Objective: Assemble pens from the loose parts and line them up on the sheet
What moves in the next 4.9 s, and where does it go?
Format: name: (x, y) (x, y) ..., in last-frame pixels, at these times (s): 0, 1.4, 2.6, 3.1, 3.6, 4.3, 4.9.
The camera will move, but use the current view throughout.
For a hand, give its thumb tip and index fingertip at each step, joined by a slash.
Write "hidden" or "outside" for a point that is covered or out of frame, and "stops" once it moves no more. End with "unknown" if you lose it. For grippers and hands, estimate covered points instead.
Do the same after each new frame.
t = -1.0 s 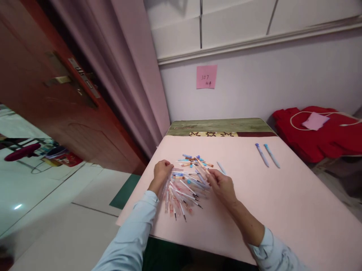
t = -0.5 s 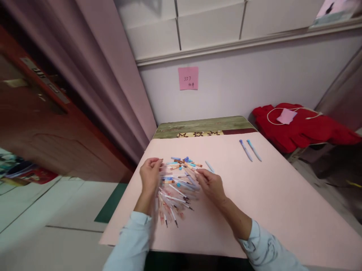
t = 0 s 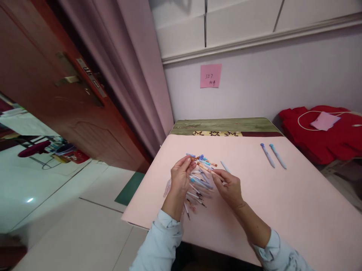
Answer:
peach pen with brown top: (212, 172) (203, 170) (283, 149) (285, 156) stops
right hand: (214, 175)/(211, 172) (207, 177)/(207, 178) (289, 156)/(289, 157) (287, 153)/(292, 154) (234, 156)/(233, 156) (236, 161)/(234, 160) (236, 160)/(234, 160)

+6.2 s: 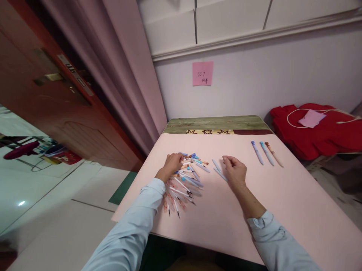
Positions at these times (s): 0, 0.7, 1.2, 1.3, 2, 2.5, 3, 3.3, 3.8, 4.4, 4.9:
peach pen barrel: hidden (203, 165) (216, 159) (216, 159) (218, 158) (212, 162) (206, 166) (205, 168) (198, 176) (208, 177) (212, 182)
left hand: (181, 164)/(183, 162) (201, 168)/(202, 170) (196, 161)/(198, 163) (196, 162)/(199, 163) (194, 160)/(198, 161) (187, 167)/(189, 167) (189, 169)/(191, 169) (190, 170)/(191, 171) (196, 173)/(191, 169) (192, 168)/(191, 166) (198, 165)/(199, 164)
right hand: (225, 158)/(224, 158) (208, 170)/(204, 166) (220, 161)/(219, 160) (220, 160)/(219, 160) (221, 161)/(221, 160) (219, 162)/(216, 163) (217, 166)/(214, 166) (215, 167)/(213, 168) (204, 182)/(203, 180) (211, 184)/(212, 182) (216, 176)/(221, 179)

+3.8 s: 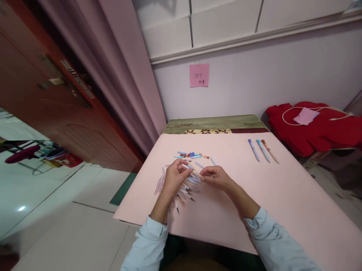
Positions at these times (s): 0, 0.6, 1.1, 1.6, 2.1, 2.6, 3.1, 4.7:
peach pen barrel: (196, 174) (206, 175) (209, 179) stops
light blue pen barrel: (213, 162) (213, 162) (213, 162) (214, 162) (211, 161) (211, 163) (214, 166) (207, 168)
left hand: (193, 170)/(189, 166) (190, 165)/(189, 164) (196, 163)/(197, 162) (205, 158)/(209, 160) (202, 160)/(207, 159) (168, 169)/(170, 168) (161, 172)/(163, 172) (151, 179)/(152, 176)
right hand: (201, 179)/(200, 177) (209, 181)/(209, 179) (213, 174)/(218, 176) (216, 169)/(218, 168) (213, 166)/(215, 166) (217, 166)/(219, 165) (219, 169)/(220, 168) (212, 182)/(219, 181)

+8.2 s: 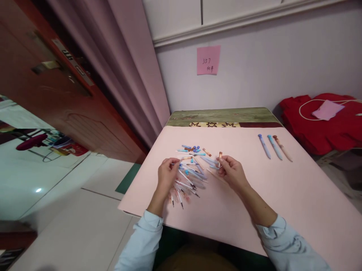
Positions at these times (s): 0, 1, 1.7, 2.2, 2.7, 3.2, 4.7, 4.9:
peach pen top with brown end: (220, 159) (217, 158) (217, 158) (217, 160) (217, 158) (217, 158) (212, 161) (211, 161)
left hand: (178, 163)/(180, 162) (189, 164)/(195, 166) (183, 162)/(191, 163) (164, 166)/(172, 164) (177, 158)/(184, 155) (185, 152)/(187, 154) (202, 162)/(199, 164) (205, 165)/(203, 166)
right hand: (220, 159)/(218, 161) (215, 162)/(215, 161) (216, 163)/(215, 161) (216, 164)/(215, 162) (216, 164)/(215, 162) (216, 163)/(214, 161) (214, 166)/(211, 165) (214, 166)/(210, 164)

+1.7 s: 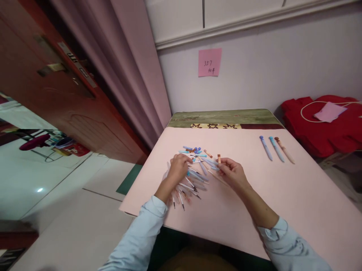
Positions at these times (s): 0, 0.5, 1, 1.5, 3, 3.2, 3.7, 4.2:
peach pen top with brown end: (219, 160) (219, 161) (219, 160) (218, 159) (213, 162) (212, 162) (207, 170) (204, 169)
left hand: (184, 163)/(192, 164) (166, 167)/(173, 165) (179, 159)/(185, 156) (187, 153)/(188, 155) (204, 164)/(201, 165) (207, 167)/(205, 168) (211, 169)/(209, 169) (212, 168)/(210, 169)
right hand: (218, 165)/(217, 163) (218, 165)/(216, 164) (218, 165)/(217, 163) (217, 165)/(216, 163) (216, 168)/(213, 166) (216, 168)/(212, 165) (216, 167)/(215, 171) (213, 171)/(212, 170)

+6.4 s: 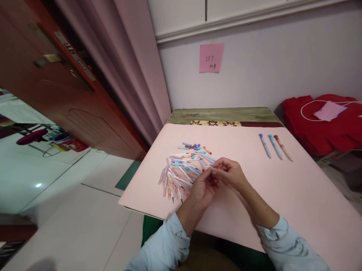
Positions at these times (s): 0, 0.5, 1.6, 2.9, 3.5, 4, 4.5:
peach pen top with brown end: (208, 171) (156, 155) (156, 157) (186, 177) (190, 180) (191, 179) hidden
left hand: (213, 168)/(213, 170) (159, 156)/(158, 155) (157, 158)/(157, 157) (188, 176)/(189, 177) (191, 179)/(193, 179) (188, 176)/(190, 180) unknown
right hand: (213, 169)/(215, 168) (215, 163)/(216, 168) (189, 144)/(191, 145) (197, 181)/(197, 178) (193, 180)/(193, 172) unknown

